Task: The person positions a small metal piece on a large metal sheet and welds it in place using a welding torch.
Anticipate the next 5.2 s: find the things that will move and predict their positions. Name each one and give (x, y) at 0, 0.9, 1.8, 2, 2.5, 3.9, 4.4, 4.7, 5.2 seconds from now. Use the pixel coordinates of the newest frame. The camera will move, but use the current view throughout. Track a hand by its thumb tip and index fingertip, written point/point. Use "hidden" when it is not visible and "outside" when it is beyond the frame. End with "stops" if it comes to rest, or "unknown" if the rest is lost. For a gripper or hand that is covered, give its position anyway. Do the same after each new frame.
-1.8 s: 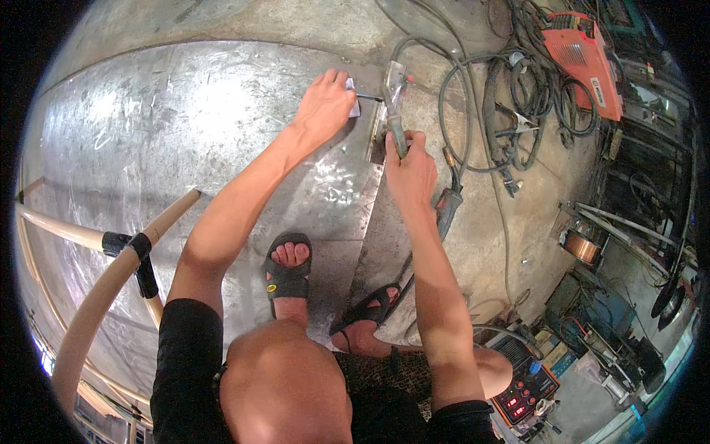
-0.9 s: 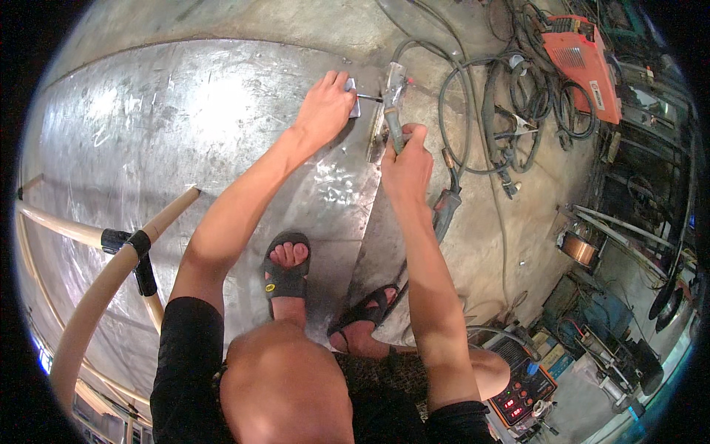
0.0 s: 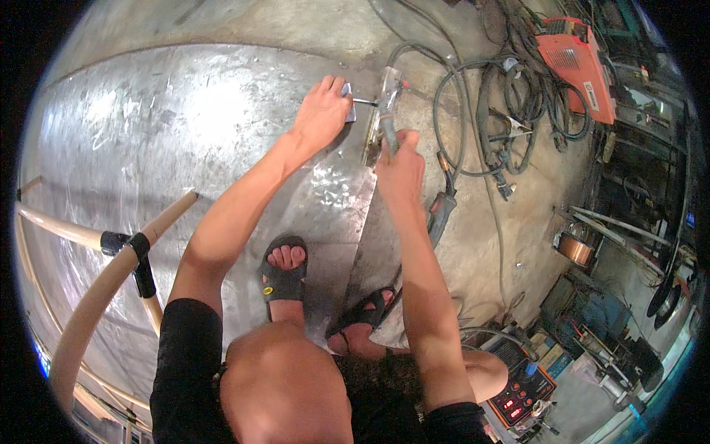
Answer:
pliers with worn gray-green handles: (388, 129) (376, 126) (404, 139) (397, 155) (392, 132) (390, 127) (387, 126) (391, 119) (382, 127)
right hand: (384, 150)/(399, 135) (381, 155)/(394, 143) (392, 156)/(395, 163) (396, 161)/(393, 176) (390, 148)/(400, 163) (393, 152)/(401, 155) (386, 147)/(399, 155) (381, 142)/(396, 148) (381, 148)/(393, 141)

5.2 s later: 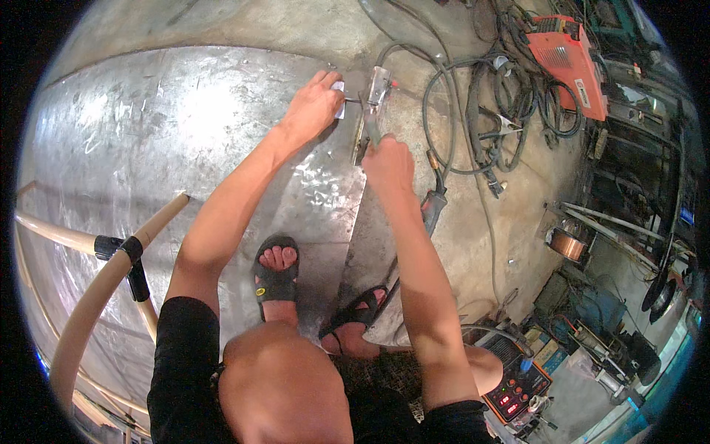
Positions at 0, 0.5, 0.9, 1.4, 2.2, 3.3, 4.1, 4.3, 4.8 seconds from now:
pliers with worn gray-green handles: (373, 127) (382, 116) (377, 120) (389, 128) (382, 124) (395, 128) (390, 146) (389, 150) (388, 140)
right hand: (372, 148)/(384, 141) (372, 142)/(388, 137) (366, 140)/(377, 143) (380, 148)/(389, 162) (371, 141)/(383, 151) (383, 146)/(388, 159) (389, 166)/(387, 174) (389, 164)/(386, 167) (383, 153)/(389, 166)

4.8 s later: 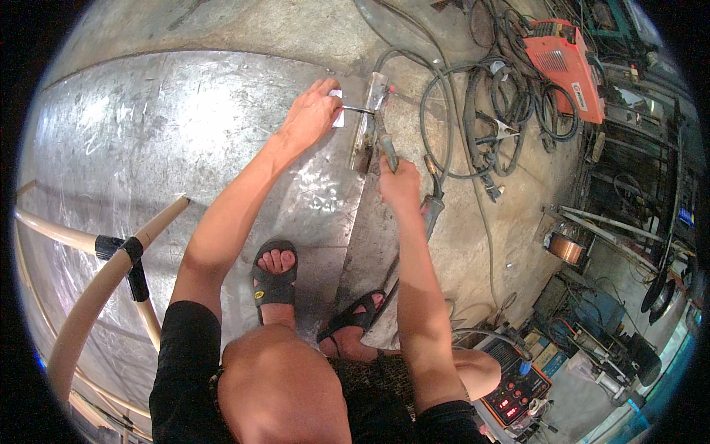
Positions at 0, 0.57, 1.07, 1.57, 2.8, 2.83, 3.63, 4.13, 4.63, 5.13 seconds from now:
pliers with worn gray-green handles: (386, 144) (399, 158) (405, 181) (418, 194) (420, 180) (420, 177) (393, 134) (404, 150) (385, 145) (368, 139)
folded white paper with red and blue stripes: (337, 109) (347, 116) (332, 139) (324, 209) (302, 161) (301, 154) (340, 116) (340, 120) stops
small thin metal rod: (357, 110) (376, 119) (375, 139) (411, 166) (389, 147) (389, 144) (361, 109) (363, 113) (362, 113) (355, 113)
left hand: (338, 109)/(336, 107) (324, 126)/(326, 116) (322, 131)/(319, 129) (322, 195)/(321, 193) (294, 147)/(295, 138) (293, 140)/(295, 133) (337, 109)/(335, 105) stops
right hand: (381, 157)/(387, 170) (393, 174)/(403, 164) (401, 201)/(416, 183) (401, 209)/(402, 198) (410, 196)/(417, 187) (411, 192)/(418, 181) (407, 162)/(409, 133) (408, 166)/(413, 149) (380, 157)/(377, 169) (367, 153)/(385, 152)

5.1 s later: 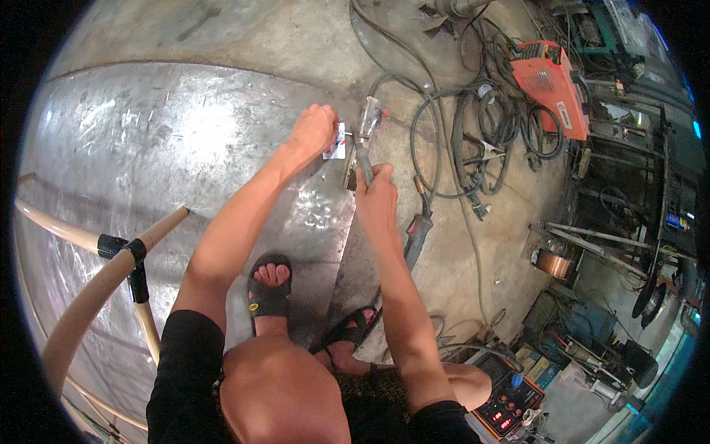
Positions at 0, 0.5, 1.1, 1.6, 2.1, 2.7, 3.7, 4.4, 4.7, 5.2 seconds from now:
pliers with worn gray-green handles: (363, 160) (379, 152) (385, 144) (390, 139) (361, 152) (365, 151) (373, 160) (378, 171) (379, 174) (383, 171)
right hand: (361, 173)/(377, 173) (362, 164)/(370, 177) (375, 155)/(369, 173) (374, 163)/(370, 174) (359, 166)/(359, 179) (359, 163)/(356, 176) (368, 166)/(366, 182) (377, 183)/(371, 199) (375, 189)/(378, 201) (377, 192)/(375, 198)

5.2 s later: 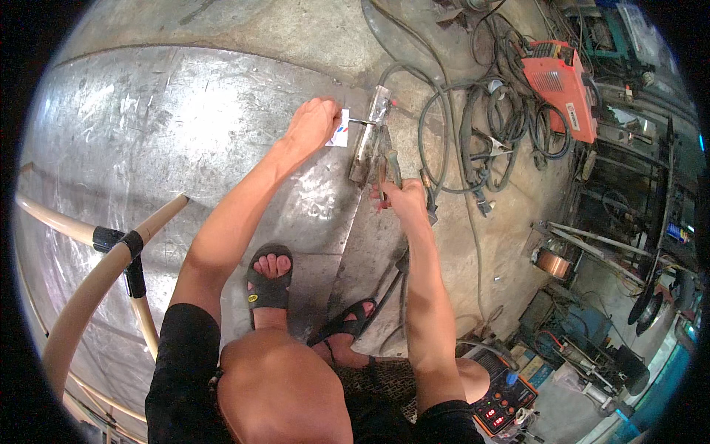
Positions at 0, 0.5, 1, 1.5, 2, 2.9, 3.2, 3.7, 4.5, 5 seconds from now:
pliers with worn gray-green handles: (388, 162) (387, 158) (389, 152) (399, 148) (382, 152) (381, 146) (395, 131) (369, 139) (386, 157) (384, 162)
right hand: (381, 183)/(379, 189) (383, 173)/(385, 187) (385, 164)/(392, 186) (402, 145)/(414, 166) (374, 166)/(388, 184) (377, 163)/(389, 174) (380, 151)/(381, 165) (365, 150)/(370, 170) (377, 171)/(376, 184) (376, 178)/(379, 190)

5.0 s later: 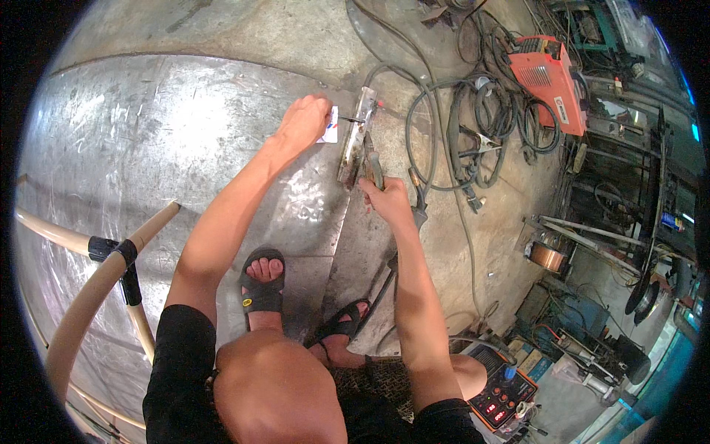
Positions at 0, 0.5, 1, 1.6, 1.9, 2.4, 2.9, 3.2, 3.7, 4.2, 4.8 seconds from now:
pliers with worn gray-green handles: (372, 163) (371, 159) (371, 153) (404, 194) (394, 207) stops
folded white paper with red and blue stripes: (331, 127) (330, 127) (329, 127) (298, 171) (312, 200) (310, 203) stops
small thin metal rod: (351, 119) (350, 120) (348, 120) (395, 167) hidden hidden hidden hidden hidden hidden hidden
left hand: (326, 115)/(323, 117) (324, 117)/(323, 117) (324, 115)/(321, 116) (294, 160)/(294, 158) (308, 189)/(309, 186) (306, 193)/(306, 190) stops
right hand: (364, 179)/(367, 191) (369, 173)/(363, 181) (362, 163)/(364, 183) (398, 210)/(392, 225) (391, 227)/(390, 239) (382, 231)/(386, 239) stops

